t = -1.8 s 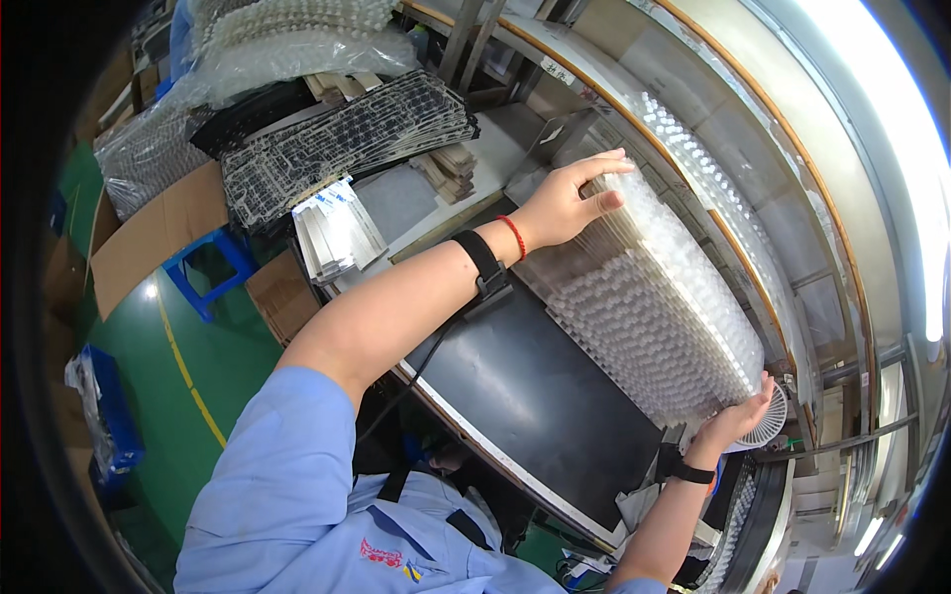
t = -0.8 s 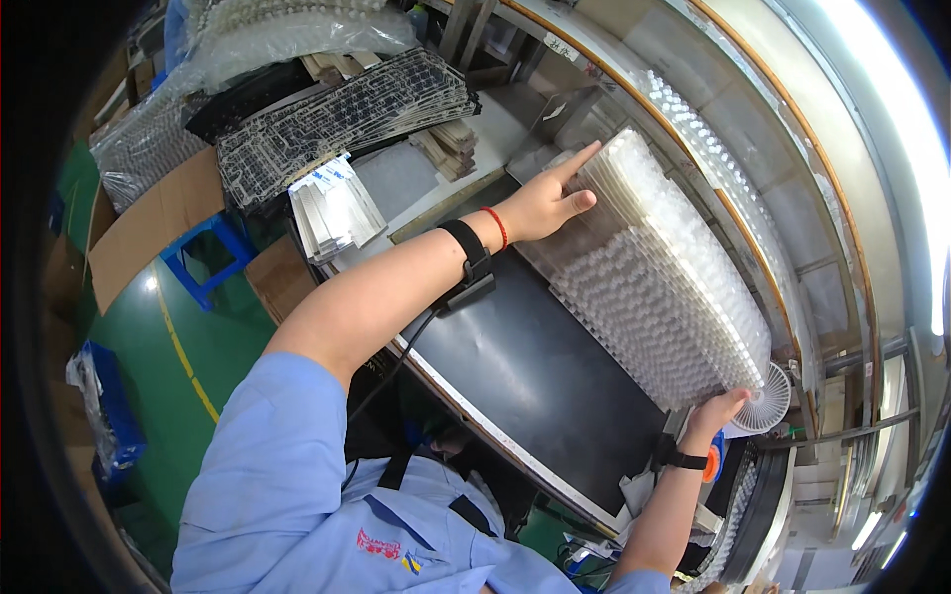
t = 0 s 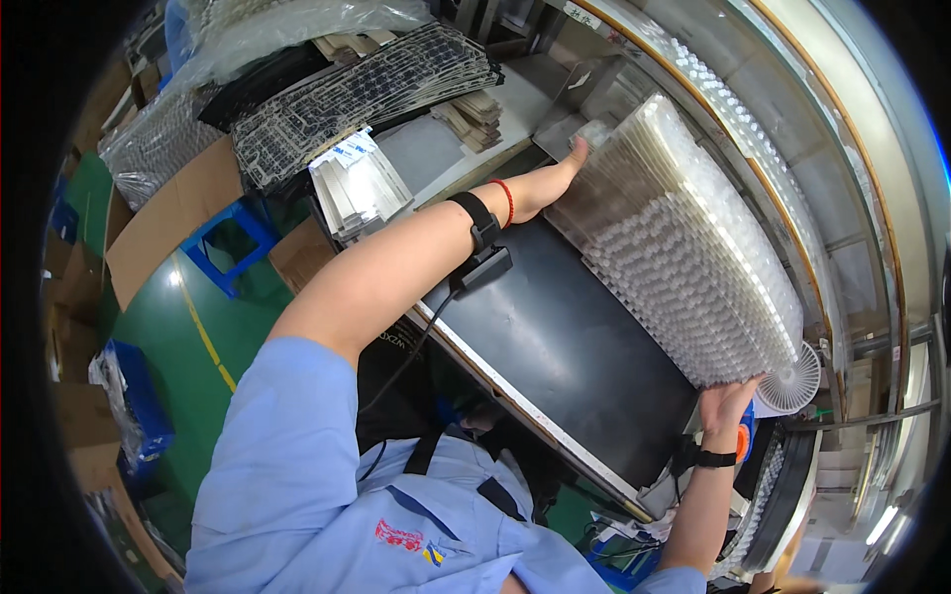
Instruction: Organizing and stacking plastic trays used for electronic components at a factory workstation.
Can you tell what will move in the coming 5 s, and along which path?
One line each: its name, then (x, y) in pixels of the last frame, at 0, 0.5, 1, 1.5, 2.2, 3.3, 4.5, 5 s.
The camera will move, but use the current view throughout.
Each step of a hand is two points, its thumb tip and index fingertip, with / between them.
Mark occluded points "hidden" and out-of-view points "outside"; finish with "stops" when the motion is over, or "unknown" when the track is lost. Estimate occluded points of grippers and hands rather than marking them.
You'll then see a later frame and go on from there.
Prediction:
tall stack of clear plastic trays: (678, 249) (672, 243) (674, 246) (670, 250) (651, 238) (666, 250) (690, 265) (686, 262)
left hand: (583, 138)/(587, 157) (571, 135)/(579, 157) (580, 145)/(584, 159) (571, 130)/(580, 150) (682, 372)/(673, 380) (574, 150)/(583, 162) (645, 133)/(648, 104) (625, 117)/(608, 80)
right hand: (766, 369)/(739, 342) (761, 363)/(737, 338) (748, 341)/(725, 327) (746, 356)/(719, 346) (726, 363)/(724, 347) (755, 369)/(727, 354) (817, 373)/(803, 340) (819, 385)/(817, 359)

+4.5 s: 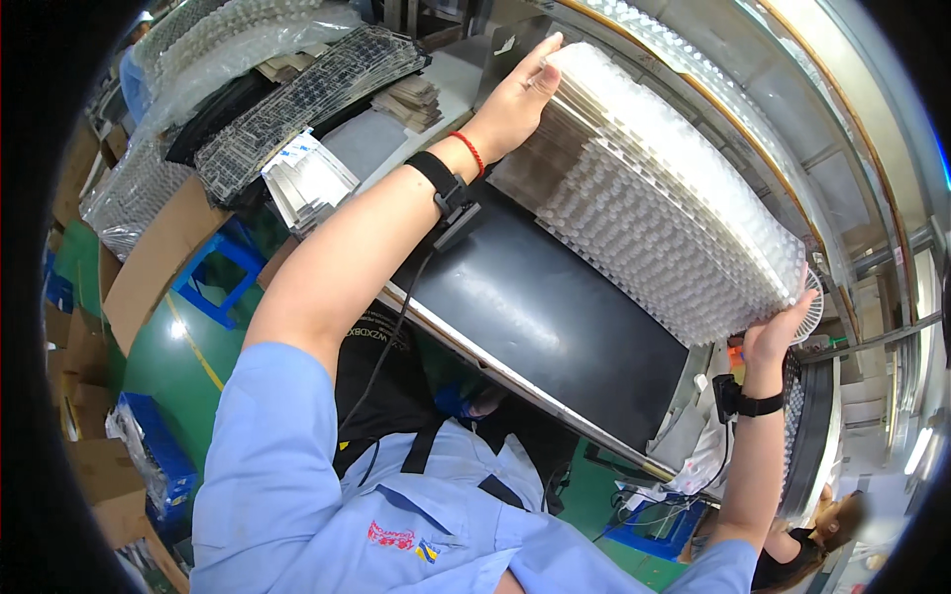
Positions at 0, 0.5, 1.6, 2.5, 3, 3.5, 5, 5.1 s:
left hand: (558, 68)/(565, 47) (534, 59)/(519, 34) (470, 387)/(486, 404) (478, 376)/(486, 385) (481, 389)/(493, 388) (482, 403)/(498, 401) (481, 387)/(482, 391) (481, 387)/(482, 391)
right hand: (815, 288)/(794, 258) (819, 299)/(813, 276) (569, 375)/(578, 332) (505, 382)/(545, 333) (502, 378)/(535, 319) unknown

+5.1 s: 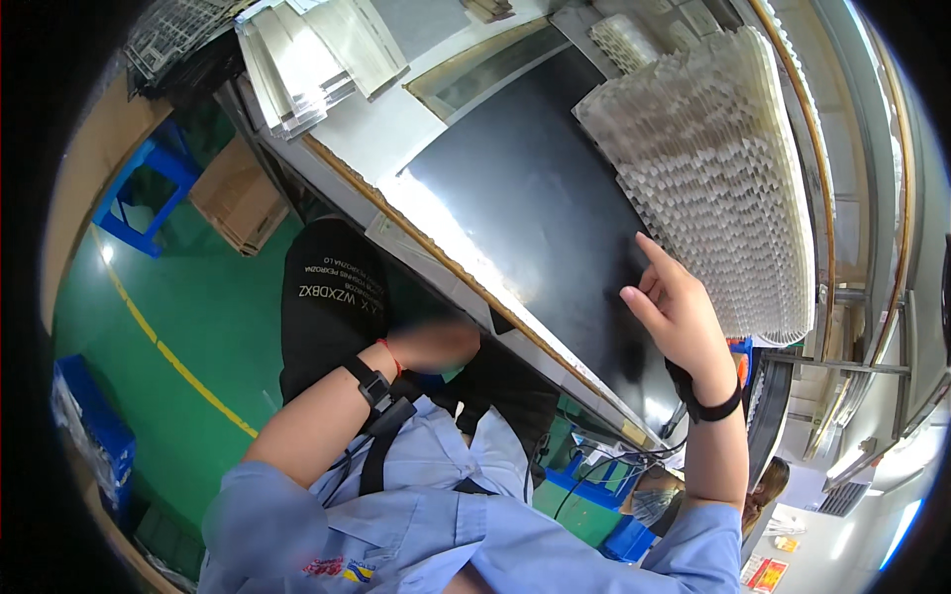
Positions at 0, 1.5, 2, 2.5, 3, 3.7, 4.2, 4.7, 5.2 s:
single clear plastic tray: hidden hidden hidden hidden hidden hidden (630, 13) outside hidden
left hand: (477, 347)/(473, 349) (597, 144)/(602, 94) (573, 137)/(589, 87) (568, 133)/(573, 88) (576, 24)/(588, 7) (630, 33)/(594, 28) (626, 10)/outside unknown
right hand: (630, 296)/(643, 242) (711, 330)/(723, 304) (703, 335)/(718, 309) (701, 340)/(718, 309) (744, 403)/(747, 376) (658, 395)/(677, 376) (664, 393)/(675, 375) (666, 395)/(680, 376) (651, 419)/(666, 376)

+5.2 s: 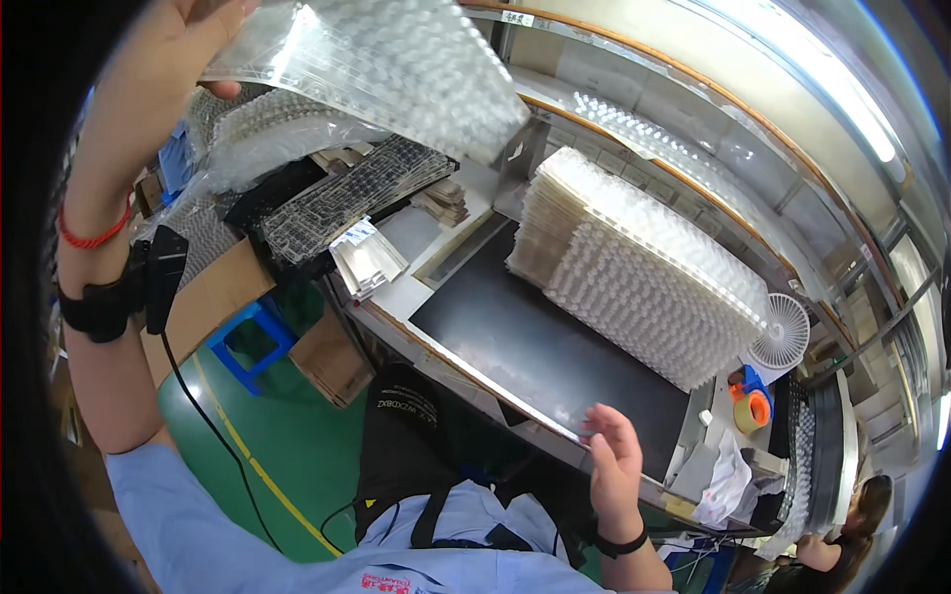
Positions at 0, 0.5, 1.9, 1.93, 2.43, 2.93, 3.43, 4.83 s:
single clear plastic tray: (379, 67) (653, 176) (657, 219) (656, 218) (656, 221) hidden hidden hidden
left hand: (220, 22)/outside (490, 50)/(511, 10) (563, 166)/(560, 142) (563, 167)/(559, 139) (559, 186)/(556, 150) (432, 225)/(455, 216) (495, 460)/(506, 459) (479, 431)/(484, 427)
right hand: (594, 440)/(601, 408) (790, 360)/(770, 322) (780, 305)/(787, 295) (782, 307)/(788, 296) (773, 321)/(780, 297) (711, 367)/(726, 340) (576, 357)/(581, 334) (575, 340)/(576, 321)

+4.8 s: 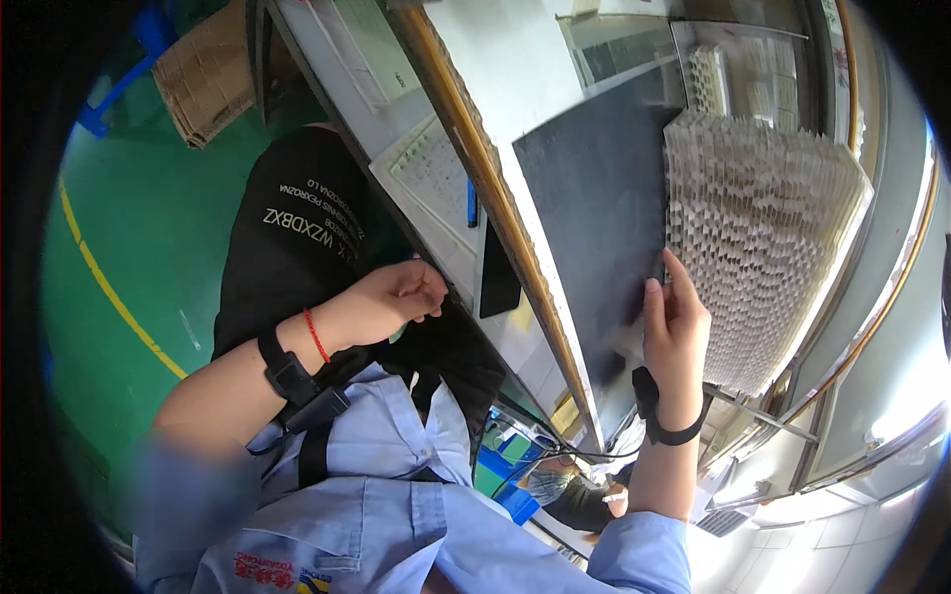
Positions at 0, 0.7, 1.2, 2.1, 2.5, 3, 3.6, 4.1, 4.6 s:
right hand: (653, 285)/(663, 258) (660, 294)/(672, 262) (658, 291)/(672, 263) (664, 286)/(683, 258) (664, 283)/(682, 255) (667, 282)/(683, 253) (664, 290)/(683, 258) (667, 291)/(688, 261) (668, 289)/(691, 260)

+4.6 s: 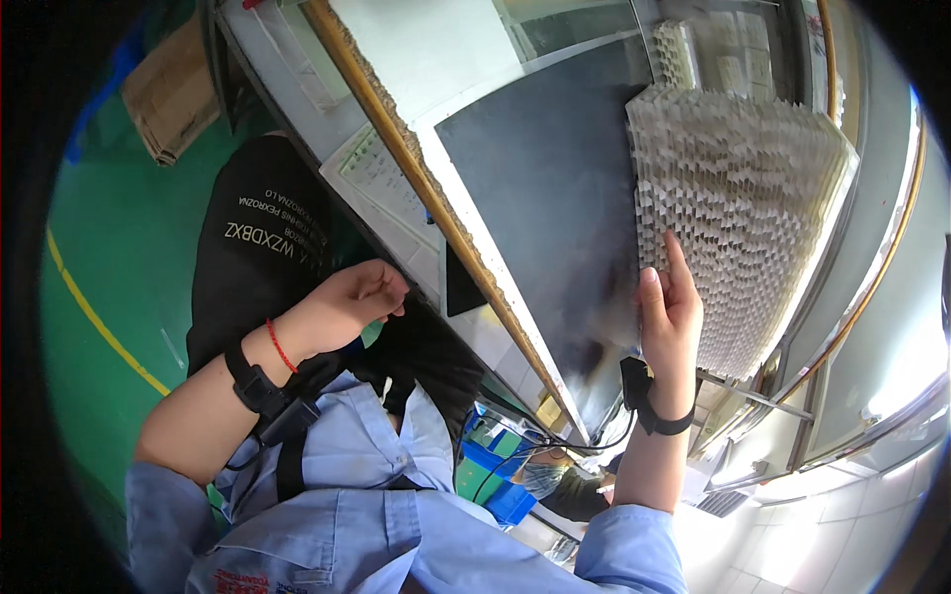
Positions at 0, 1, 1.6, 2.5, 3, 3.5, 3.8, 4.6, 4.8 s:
right hand: (642, 273)/(666, 241) (648, 271)/(676, 234) (657, 267)/(684, 229) (666, 263)/(687, 227) (667, 267)/(692, 232) (677, 265)/(699, 231) (679, 267)/(702, 232) (685, 269)/(710, 234) (687, 267)/(713, 232)

